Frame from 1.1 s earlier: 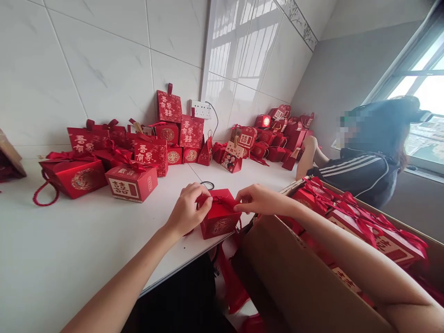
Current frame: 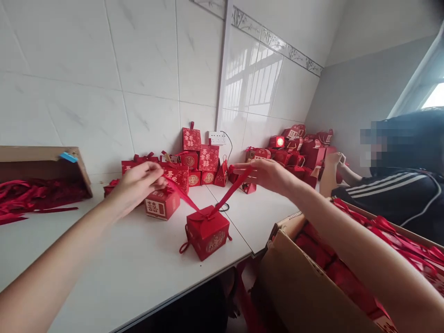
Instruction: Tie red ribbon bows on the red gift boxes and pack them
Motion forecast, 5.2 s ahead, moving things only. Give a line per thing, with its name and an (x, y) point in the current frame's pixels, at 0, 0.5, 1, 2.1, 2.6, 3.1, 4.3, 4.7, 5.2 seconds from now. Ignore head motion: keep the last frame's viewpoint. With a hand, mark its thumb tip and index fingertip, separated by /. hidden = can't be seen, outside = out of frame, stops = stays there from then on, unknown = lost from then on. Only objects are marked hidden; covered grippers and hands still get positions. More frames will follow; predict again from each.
red gift box with cord handles: (207, 233) (207, 239) (207, 238) (210, 253) stops
red satin ribbon: (207, 213) (206, 212) (206, 222) (209, 240) (207, 238) (203, 237) (205, 233) stops
left hand: (167, 172)/(160, 174) (184, 165)/(184, 163) (202, 222)/(199, 218) (199, 240)/(185, 252) (196, 241)/(195, 246) (172, 250)/(177, 250) (197, 230)/(193, 243) (209, 221)/(214, 227) (213, 219)/(208, 218)
right hand: (249, 163)/(249, 168) (229, 147)/(219, 161) (213, 225)/(221, 219) (222, 243)/(238, 242) (214, 236)/(213, 240) (211, 234)/(205, 236) (210, 233)/(208, 229) (211, 234)/(208, 233) (208, 237)/(210, 226)

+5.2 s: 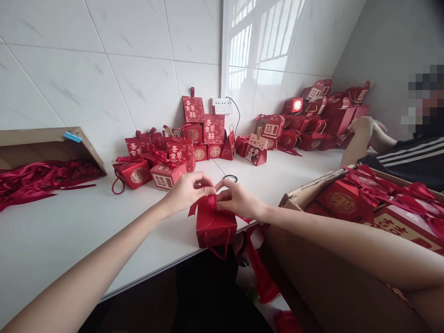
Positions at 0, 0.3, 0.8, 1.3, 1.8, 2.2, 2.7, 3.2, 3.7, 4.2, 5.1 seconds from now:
red gift box with cord handles: (216, 224) (216, 224) (217, 225) (219, 225) (220, 227) (220, 226) (220, 225) (220, 224) (219, 224) (220, 226) (206, 219)
red satin ribbon: (212, 202) (212, 204) (214, 203) (213, 202) (216, 204) (216, 207) (218, 207) (217, 211) (217, 207) (218, 211) (205, 204)
left hand: (217, 190)/(212, 189) (217, 192)/(211, 195) (215, 193)/(211, 196) (216, 207)/(214, 209) (214, 196)/(217, 206) (212, 199)/(217, 211) (205, 198)/(207, 213) (208, 211)/(207, 216) (203, 215)/(200, 223) (201, 214)/(198, 222) (196, 201)/(196, 198)
right hand: (213, 207)/(215, 197) (210, 208)/(222, 196) (209, 206)/(225, 196) (219, 202)/(223, 198) (223, 198)/(220, 198) (221, 207)/(221, 205) (224, 198)/(228, 203) (225, 209)/(246, 214) (228, 213)/(241, 216) (232, 216)/(244, 216) (223, 206)/(225, 195)

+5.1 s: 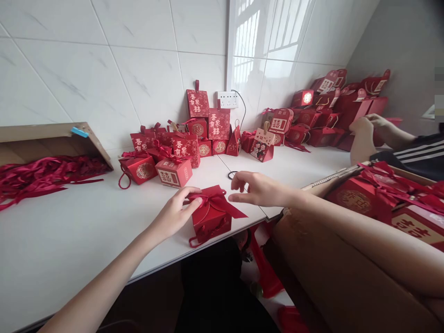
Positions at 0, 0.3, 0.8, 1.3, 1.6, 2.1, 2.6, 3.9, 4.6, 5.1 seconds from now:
red gift box with cord handles: (212, 216) (223, 223) (223, 225) (226, 225) (225, 224) (223, 223) (221, 223) (225, 226) stops
red satin ribbon: (210, 200) (220, 209) (219, 207) (218, 209) (220, 209) (217, 206) (216, 204) (227, 214) (228, 213) (224, 210)
left hand: (201, 197)/(201, 194) (208, 204)/(205, 204) (216, 210)/(213, 210) (219, 203)/(214, 211) (220, 200)/(219, 197) (209, 197)/(211, 198) (214, 197)/(214, 201) (224, 206)/(221, 210) (223, 206)/(221, 210) (218, 200)/(215, 197)
right hand: (229, 202)/(231, 191) (231, 237)/(218, 190) (231, 236)/(218, 194) (232, 237)/(218, 195) (231, 237)/(218, 195) (227, 234)/(219, 193) (226, 234)/(216, 228) (243, 221)/(257, 232) (241, 230)/(261, 236) (225, 205)/(244, 207)

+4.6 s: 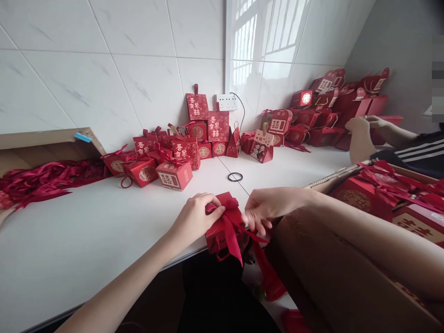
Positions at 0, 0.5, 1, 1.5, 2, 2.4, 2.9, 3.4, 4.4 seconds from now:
red satin ribbon: (227, 215) (223, 211) (220, 211) (218, 214) (218, 211) (224, 214) (222, 214) stops
nested stack of open red boxes: hidden hidden hidden (55, 228) (55, 228) (55, 228) (55, 228) (55, 228) (149, 197)
left hand: (222, 207)/(220, 212) (217, 201)/(214, 199) (209, 203)/(201, 216) (204, 208)/(198, 221) (208, 204)/(206, 214) (218, 203)/(211, 212) (208, 209)/(207, 209) (212, 208)/(202, 225) unknown
right hand: (240, 231)/(260, 236) (224, 206)/(243, 208) (224, 208)/(240, 208) (229, 209)/(242, 209) (226, 204)/(240, 207) (227, 207)/(240, 208) (228, 208)/(242, 209) (228, 210)/(244, 210) (190, 173)/(201, 178)

